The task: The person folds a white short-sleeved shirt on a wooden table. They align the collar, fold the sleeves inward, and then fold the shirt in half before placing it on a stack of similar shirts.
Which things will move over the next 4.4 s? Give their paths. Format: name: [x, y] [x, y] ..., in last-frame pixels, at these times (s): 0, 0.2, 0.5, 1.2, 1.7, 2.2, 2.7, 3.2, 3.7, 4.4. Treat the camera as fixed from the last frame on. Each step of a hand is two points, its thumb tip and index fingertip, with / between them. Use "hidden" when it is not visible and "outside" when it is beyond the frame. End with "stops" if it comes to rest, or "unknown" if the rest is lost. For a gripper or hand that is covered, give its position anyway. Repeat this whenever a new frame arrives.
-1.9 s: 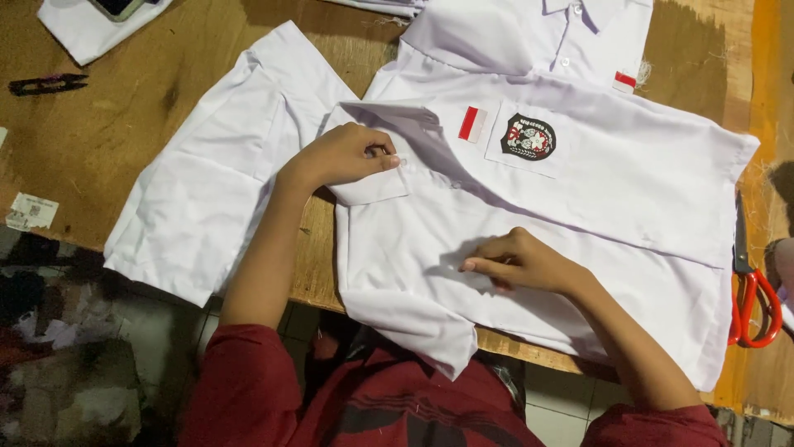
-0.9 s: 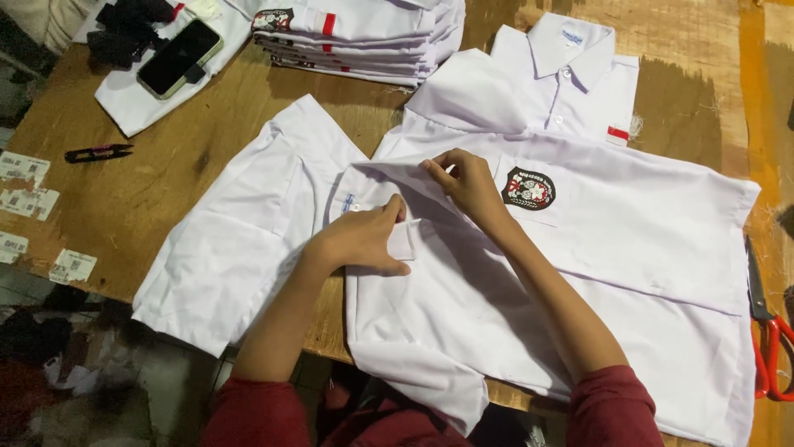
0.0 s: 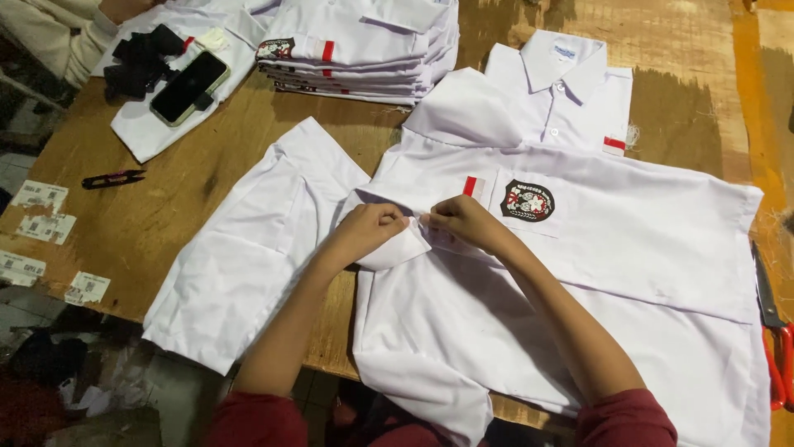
left hand: [405, 223]/[408, 226] [404, 221]/[407, 221] [402, 217]/[407, 218] [406, 212]/[409, 210] [375, 198]/[390, 184] [367, 186]/[392, 187] [364, 185]/[396, 187] [365, 183]/[393, 187] [367, 181]/[391, 189] [377, 183]/[392, 190]
right hand: [427, 219]/[432, 233] [421, 221]/[425, 236] [420, 218]/[424, 232] [416, 220]/[426, 217] [419, 214]/[432, 214] [423, 213]/[433, 216] [422, 210]/[433, 214] [426, 216]/[432, 217] [426, 212]/[428, 217] [420, 218]/[424, 215]

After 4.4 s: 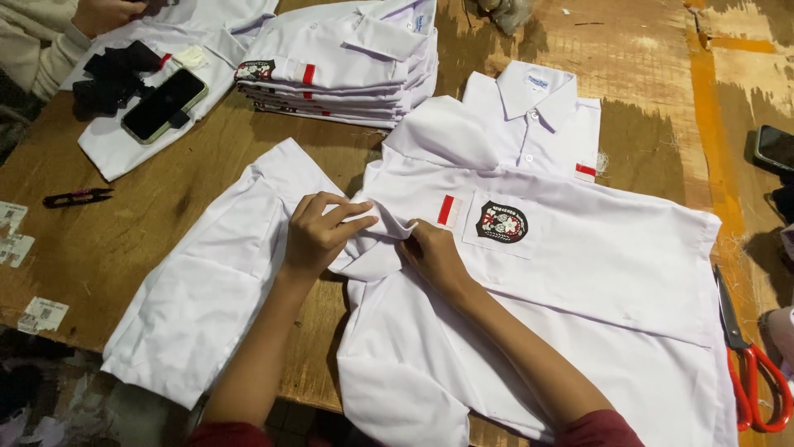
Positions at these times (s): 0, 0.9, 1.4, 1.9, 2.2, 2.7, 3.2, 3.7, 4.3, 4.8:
left hand: [359, 210]/[373, 218] [357, 212]/[372, 220] [351, 210]/[371, 218] [342, 204]/[364, 212] [338, 200]/[360, 208] [348, 216]/[370, 207] [392, 251]/[372, 254] [389, 252]/[375, 263] [387, 242]/[367, 256] [387, 243]/[369, 255]
right hand: [402, 244]/[405, 240] [403, 245]/[408, 236] [412, 244]/[407, 233] [396, 244]/[404, 236] [399, 256]/[400, 260] [400, 255]/[400, 254] [397, 256]/[399, 249] [393, 259]/[396, 250] [401, 250]/[403, 238] [400, 248]/[399, 237]

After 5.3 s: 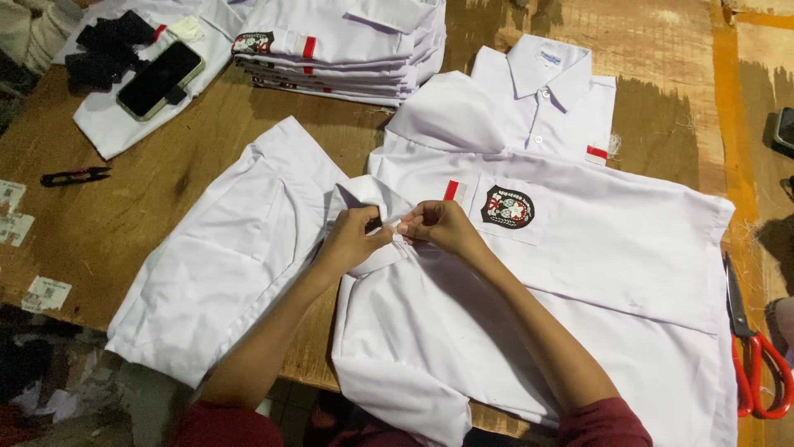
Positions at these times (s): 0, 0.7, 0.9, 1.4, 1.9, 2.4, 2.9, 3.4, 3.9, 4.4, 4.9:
left hand: [394, 227]/[368, 238] [390, 204]/[359, 239] [393, 209]/[359, 245] [370, 217]/[360, 244] [336, 208]/[342, 190] [348, 197]/[353, 184] [349, 190]/[343, 180] [379, 228]/[374, 221] [383, 224]/[373, 205] [391, 226]/[376, 210] [388, 198]/[363, 203]
right hand: [400, 233]/[403, 224] [395, 236]/[395, 231] [396, 241]/[396, 236] [404, 203]/[404, 188] [329, 276]/[328, 253] [345, 285]/[336, 273] [370, 186]/[381, 188] [427, 154]/[421, 174] [410, 154]/[413, 170] [400, 159]/[403, 172] [395, 172]/[383, 159]

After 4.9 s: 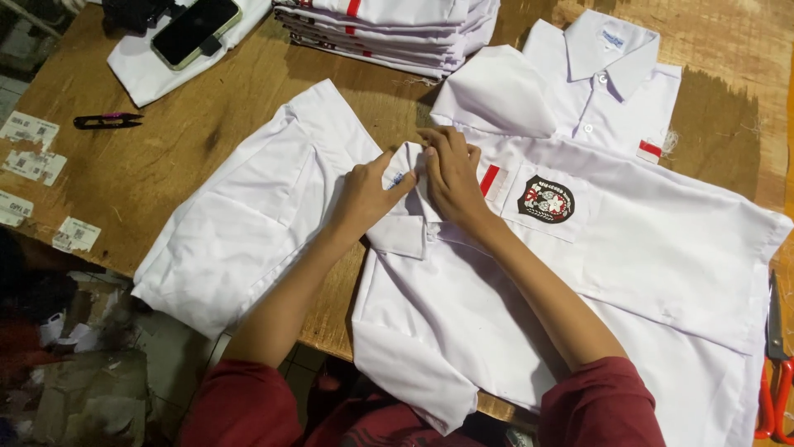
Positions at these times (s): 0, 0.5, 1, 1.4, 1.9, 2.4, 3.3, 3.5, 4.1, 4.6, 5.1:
white short-sleeved shirt with badge: [543, 271] [545, 272] [553, 277] [593, 286] [586, 291] [581, 288] [595, 286] stops
left hand: [422, 175]/[394, 178] [384, 165]/[365, 165] [386, 165]/[363, 168] [417, 183]/[391, 183] [495, 255]/[500, 235] [493, 233]/[495, 230] [496, 239]/[501, 232] [498, 241]/[501, 234] [501, 243]/[495, 239] stops
right hand: [431, 149]/[419, 134] [470, 157]/[455, 145] [537, 281]/[537, 242] [587, 291]/[584, 250] [514, 253]/[512, 248] [500, 251]/[512, 244] [508, 244]/[510, 240] [506, 248]/[510, 243] [500, 245]/[507, 239] [500, 249]/[508, 239] [511, 252]/[509, 242]

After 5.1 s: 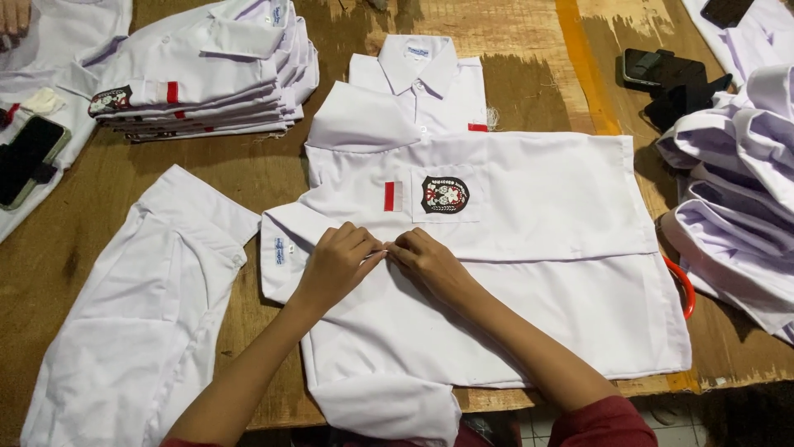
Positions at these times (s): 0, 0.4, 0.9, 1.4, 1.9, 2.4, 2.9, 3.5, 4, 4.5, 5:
left hand: [383, 252]/[377, 248] [381, 253]/[378, 249] [384, 253]/[378, 246] [384, 251]/[380, 244] [383, 256]/[376, 257] [386, 258]/[370, 257] [388, 259]/[379, 249] [386, 251]/[378, 247] [386, 250]/[379, 244] [445, 246]/[440, 237] [442, 236]/[436, 233]
right hand: [396, 257]/[391, 249] [397, 257]/[392, 253] [395, 255]/[394, 253] [395, 255]/[397, 258] [548, 248]/[537, 226] [620, 241]/[608, 208] [450, 258]/[453, 251] [458, 249]/[453, 237] [463, 239]/[456, 235] [462, 238]/[460, 238] [457, 243]/[456, 240]

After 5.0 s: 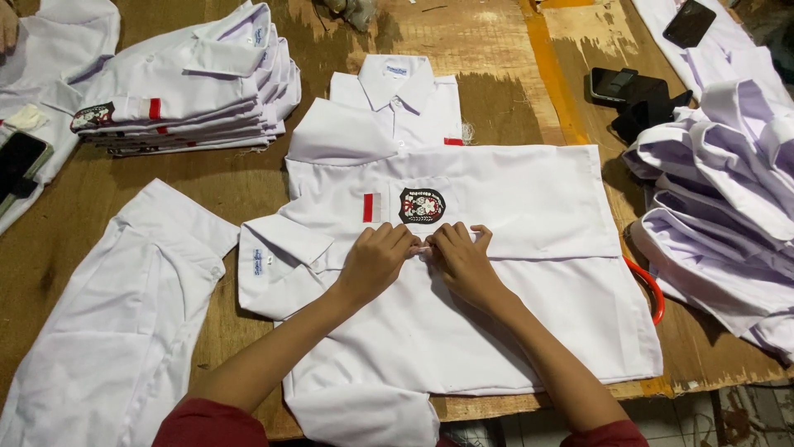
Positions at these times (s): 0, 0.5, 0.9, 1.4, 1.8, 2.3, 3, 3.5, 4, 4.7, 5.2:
left hand: [416, 246]/[410, 242] [419, 253]/[415, 248] [421, 254]/[415, 246] [419, 253]/[416, 245] [419, 257]/[414, 252] [419, 254]/[414, 251] [418, 257]/[412, 256] [418, 258]/[411, 258] [419, 255]/[416, 243] [416, 256]/[418, 246] [418, 261]/[431, 235]
right hand: [432, 253]/[431, 250] [431, 259]/[430, 253] [427, 262]/[429, 250] [426, 259]/[430, 249] [428, 262]/[429, 255] [428, 257]/[429, 250] [428, 256]/[424, 252] [428, 251]/[426, 255] [439, 253]/[431, 258] [425, 252]/[425, 255] [467, 260]/[452, 254]

